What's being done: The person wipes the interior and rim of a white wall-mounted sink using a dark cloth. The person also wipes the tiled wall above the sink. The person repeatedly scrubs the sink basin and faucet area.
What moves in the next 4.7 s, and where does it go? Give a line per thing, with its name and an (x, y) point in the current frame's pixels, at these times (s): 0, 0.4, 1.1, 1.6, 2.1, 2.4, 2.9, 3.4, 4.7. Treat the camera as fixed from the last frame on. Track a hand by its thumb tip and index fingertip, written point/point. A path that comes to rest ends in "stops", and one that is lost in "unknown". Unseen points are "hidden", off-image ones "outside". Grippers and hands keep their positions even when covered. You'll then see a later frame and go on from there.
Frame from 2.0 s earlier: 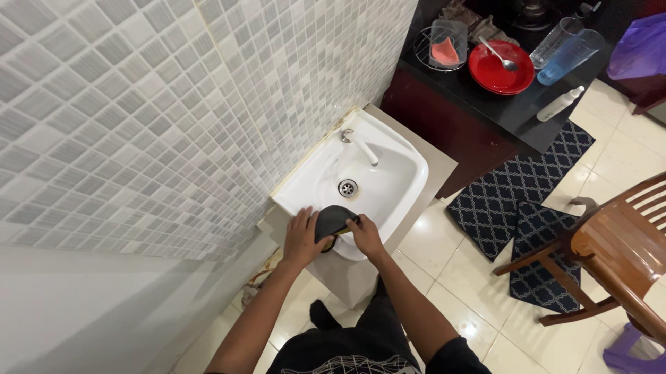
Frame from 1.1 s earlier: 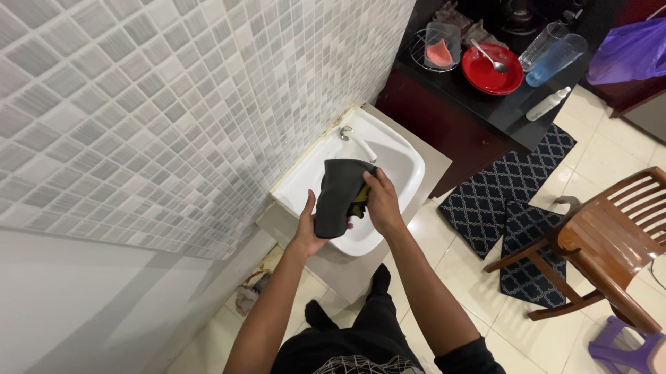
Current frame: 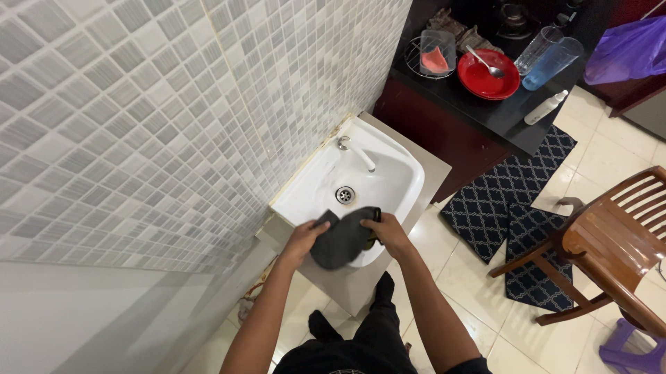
dark grey and yellow cloth: (342, 239) (333, 217) (325, 242) (322, 230) (352, 239) (380, 227) (371, 229) (395, 181) (391, 209)
left hand: (328, 223)/(330, 226) (313, 231)/(314, 219) (306, 235)/(298, 233) (317, 235)/(310, 229) (342, 209)/(338, 205) (359, 212)/(353, 210) (346, 213)/(330, 197) (348, 211)/(327, 195) (346, 228)/(331, 211)
right hand: (363, 221)/(360, 220) (357, 231)/(357, 219) (343, 235)/(353, 222) (324, 237)/(333, 216) (363, 223)/(362, 219) (397, 217)/(413, 205) (352, 231)/(364, 223) (376, 194)/(385, 172) (371, 223)/(384, 205)

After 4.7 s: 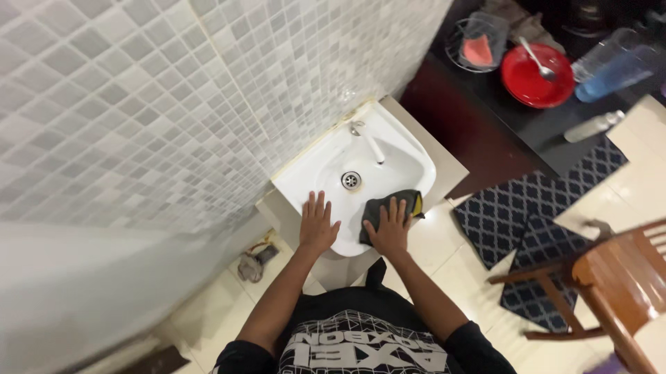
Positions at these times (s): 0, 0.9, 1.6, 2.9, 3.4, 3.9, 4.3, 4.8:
dark grey and yellow cloth: (390, 213) (369, 234) (326, 225) (283, 216) (275, 225) (307, 261) (329, 275) (346, 279)
left hand: (339, 223)/(328, 202) (325, 242)/(321, 209) (292, 223)/(289, 205) (270, 207)/(268, 198) (290, 228)/(273, 205) (322, 269)/(307, 242) (347, 292)/(342, 265) (331, 281)/(333, 266)
right hand: (366, 223)/(384, 207) (344, 233)/(362, 230) (307, 229)/(323, 211) (260, 253)/(280, 228) (289, 270)/(311, 251) (324, 292)/(344, 278) (349, 308)/(360, 297) (330, 284)/(351, 272)

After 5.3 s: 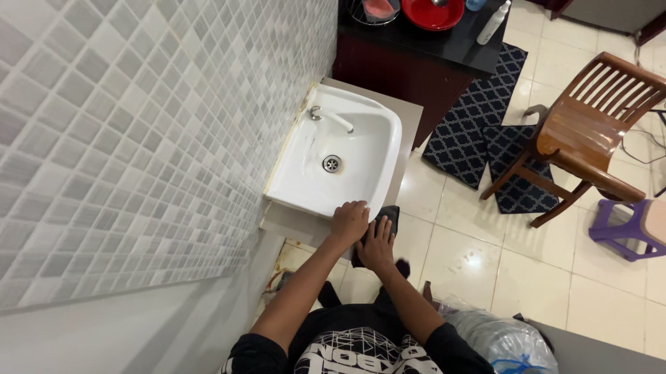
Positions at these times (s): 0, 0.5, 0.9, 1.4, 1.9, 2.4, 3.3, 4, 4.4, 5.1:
dark grey and yellow cloth: (379, 233) (392, 195) (399, 160) (416, 131) (391, 126) (380, 107) (374, 94) (352, 58) (344, 77) (383, 86)
left hand: (368, 210)/(365, 206) (377, 183)/(364, 172) (384, 170)/(371, 163) (384, 173)/(370, 168) (380, 166)/(371, 174) (369, 133)/(363, 147) (369, 105)/(357, 114) (377, 84)/(364, 91) (376, 81)/(362, 90) (378, 88)/(365, 94)
right hand: (355, 239)/(375, 220) (377, 213)/(382, 190) (396, 182)/(393, 161) (417, 126)/(417, 115) (390, 135)/(391, 119) (375, 109)/(377, 90) (371, 92)/(364, 83) (345, 47)/(340, 44) (342, 83)/(332, 70) (385, 96)/(371, 81)

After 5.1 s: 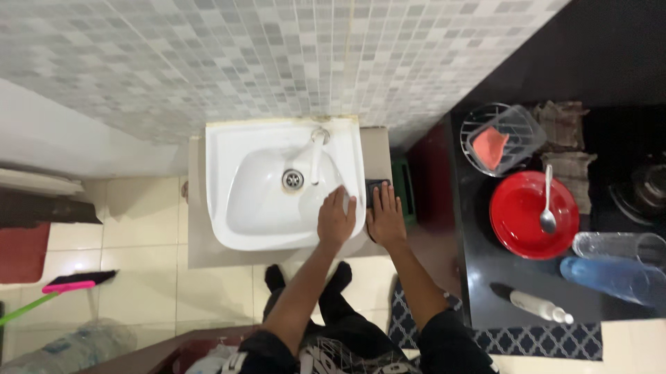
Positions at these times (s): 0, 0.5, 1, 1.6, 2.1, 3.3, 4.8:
dark grey and yellow cloth: (378, 203) (380, 239) (355, 178) (359, 141) (321, 130) (305, 164) (314, 156)
left hand: (352, 200)/(342, 187) (336, 235)/(330, 229) (310, 208)/(306, 214) (303, 204)/(299, 199) (247, 172)/(241, 160) (249, 180)/(251, 143) (254, 174)/(257, 143)
right hand: (366, 210)/(378, 187) (385, 225)/(393, 214) (350, 183)/(369, 168) (353, 137)/(366, 135) (328, 149)/(321, 125) (298, 167)/(320, 164) (306, 157)/(323, 163)

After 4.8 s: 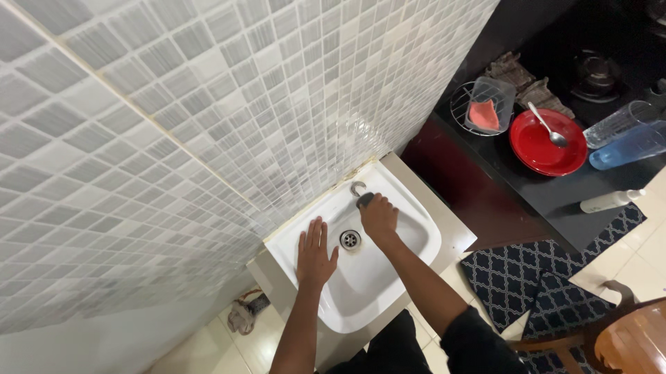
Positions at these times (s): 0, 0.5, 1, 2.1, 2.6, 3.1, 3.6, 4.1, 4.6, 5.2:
dark grey and yellow cloth: (367, 203) (365, 215) (372, 218) (375, 226) (366, 207) (373, 232) (405, 258) (394, 265) (400, 273) (421, 226)
left hand: (337, 248)/(323, 222) (336, 251)/(322, 225) (337, 248)/(323, 223) (337, 250)/(324, 225) (338, 248)/(324, 223) (342, 256)/(323, 226) (344, 257)/(321, 231) (346, 267)/(330, 247) stops
right hand: (361, 208)/(377, 203) (360, 209)/(374, 206) (365, 220)/(382, 215) (367, 230)/(384, 219) (358, 209)/(374, 207) (367, 228)/(382, 218) (409, 280)/(405, 252) (369, 283)/(381, 274) (381, 292)/(388, 272) (400, 247)/(405, 218)

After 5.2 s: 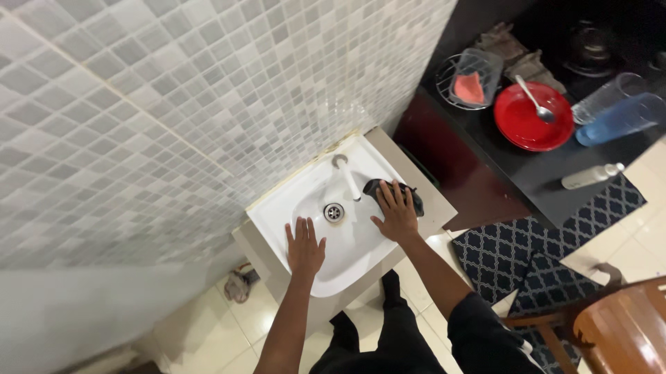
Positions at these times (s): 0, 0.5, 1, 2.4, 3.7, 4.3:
dark grey and yellow cloth: (394, 196) (382, 175) (374, 156) (387, 173) (381, 16) (338, 86)
left hand: (324, 238)/(308, 218) (327, 230)/(310, 212) (331, 229)/(311, 211) (335, 226)/(312, 210) (295, 108)/(276, 91) (252, 121)/(221, 111)
right hand: (373, 216)/(380, 188) (379, 188)/(366, 168) (362, 170)/(362, 143) (389, 182)/(386, 161) (360, 32)/(391, 4) (316, 97)/(347, 72)

